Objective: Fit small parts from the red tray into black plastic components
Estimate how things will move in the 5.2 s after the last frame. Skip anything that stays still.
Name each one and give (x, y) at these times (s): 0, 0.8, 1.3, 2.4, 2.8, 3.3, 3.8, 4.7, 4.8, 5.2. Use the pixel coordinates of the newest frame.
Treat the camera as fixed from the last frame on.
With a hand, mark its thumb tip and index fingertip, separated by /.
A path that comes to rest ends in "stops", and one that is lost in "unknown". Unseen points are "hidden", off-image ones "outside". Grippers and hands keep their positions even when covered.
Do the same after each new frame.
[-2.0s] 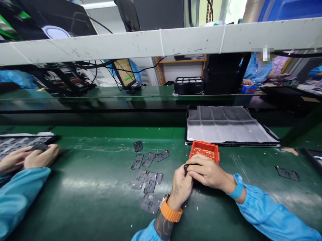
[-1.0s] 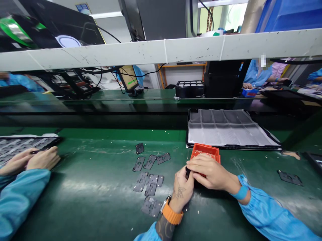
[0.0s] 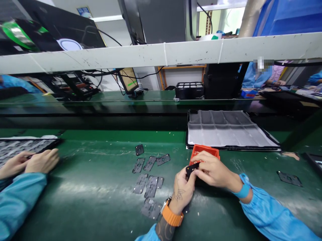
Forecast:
left hand: (196, 168)/(195, 176) (194, 166)/(193, 176) (198, 171)/(195, 175) (196, 171)/(195, 177) (194, 167)/(192, 173) (194, 167)/(194, 172) (196, 168)/(196, 171) (188, 164)/(188, 160) (189, 165)/(188, 160) (186, 167)/(187, 167)
right hand: (196, 170)/(198, 176) (197, 166)/(192, 167) (197, 166)/(193, 168) (197, 168)/(193, 170) (199, 164)/(194, 166) (199, 164)/(195, 165) (199, 165)/(193, 166) (198, 164)/(196, 163) (197, 162)/(196, 161) (196, 164)/(194, 163)

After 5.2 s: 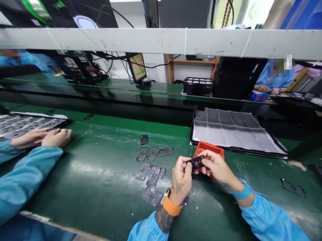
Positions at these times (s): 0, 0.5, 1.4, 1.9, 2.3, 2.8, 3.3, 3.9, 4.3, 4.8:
black plastic plate with cutouts: (196, 163) (197, 160) (198, 163) (198, 165) (196, 163) (196, 165) (196, 163) (195, 165) (195, 165) (190, 165)
left hand: (190, 161)/(191, 161) (194, 160)/(193, 160) (194, 159)/(196, 165) (197, 163)/(197, 165) (193, 161)/(195, 164) (194, 161)/(195, 167) (191, 161)/(196, 163) (190, 160)/(192, 168) (191, 160)/(193, 166) (192, 159)/(191, 157)
right hand: (201, 159)/(199, 159) (200, 154)/(202, 162) (199, 155)/(199, 160) (204, 158)/(203, 161) (199, 157)/(199, 161) (199, 158)/(199, 161) (199, 157)/(199, 160) (198, 160)/(198, 162) (199, 159)/(199, 162) (193, 164)/(192, 168)

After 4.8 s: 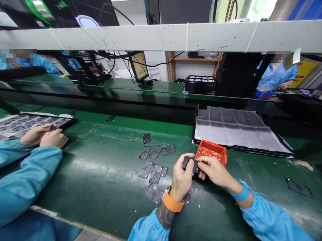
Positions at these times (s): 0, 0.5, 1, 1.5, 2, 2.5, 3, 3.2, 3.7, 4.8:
black plastic plate with cutouts: (191, 165) (190, 165) (190, 166) (191, 166) (191, 166) (190, 164) (189, 164) (190, 164) (190, 166) (198, 167)
left hand: (193, 159)/(193, 156) (191, 158)/(193, 155) (194, 160)/(197, 157) (194, 161)/(198, 159) (195, 161)/(199, 159) (193, 160)/(197, 159) (193, 160)/(197, 159) (193, 161)/(198, 159) (193, 160)/(197, 159) (200, 168)/(204, 157)
right hand: (195, 163)/(194, 167) (196, 168)/(196, 176) (200, 171)/(202, 177) (201, 172)/(204, 178) (202, 173)/(205, 177) (201, 172)/(203, 176) (200, 171)/(203, 177) (200, 172)/(203, 178) (200, 171)/(203, 177) (204, 164)/(206, 168)

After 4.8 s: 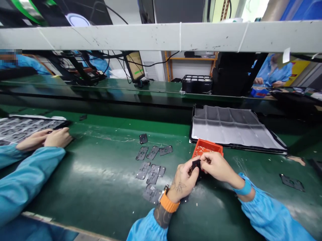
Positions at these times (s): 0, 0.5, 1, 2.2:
left hand: (197, 167)/(201, 156) (199, 171)/(202, 159) (200, 173)/(203, 161) (193, 157)/(191, 149)
right hand: (201, 163)/(203, 167) (206, 166)/(209, 169) (207, 167)/(210, 169) (198, 165)/(199, 169)

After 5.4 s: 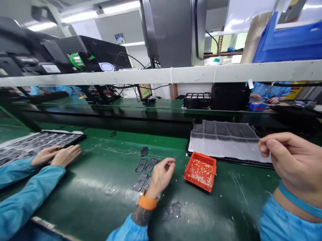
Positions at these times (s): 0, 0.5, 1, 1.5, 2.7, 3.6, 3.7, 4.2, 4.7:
black plastic plate with cutouts: hidden (165, 159) (175, 155) (179, 161) (171, 161) (174, 164) stops
left hand: (173, 164)/(174, 162) (164, 162)/(161, 160) (170, 157)/(174, 154) (182, 164)/(182, 158) (178, 158)/(174, 168) (178, 160)/(174, 171) stops

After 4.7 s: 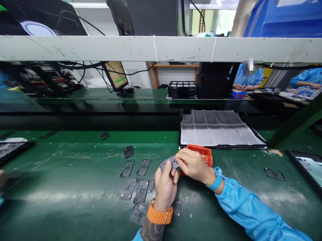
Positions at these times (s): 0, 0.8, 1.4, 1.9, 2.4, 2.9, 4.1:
black plastic plate with cutouts: (170, 164) (174, 164) (174, 168) (172, 171) (170, 169) (172, 164) (171, 164)
left hand: (173, 160)/(171, 171) (176, 161)/(177, 174) (180, 164)/(181, 175) (178, 164)/(180, 176) (177, 164)/(178, 174) (173, 161)/(175, 172) (171, 160)/(173, 171)
right hand: (178, 158)/(174, 163) (189, 149)/(196, 158) (180, 165)/(172, 169) (175, 168)/(166, 172) (175, 168)/(168, 173) (190, 153)/(194, 157) (185, 154)/(188, 161)

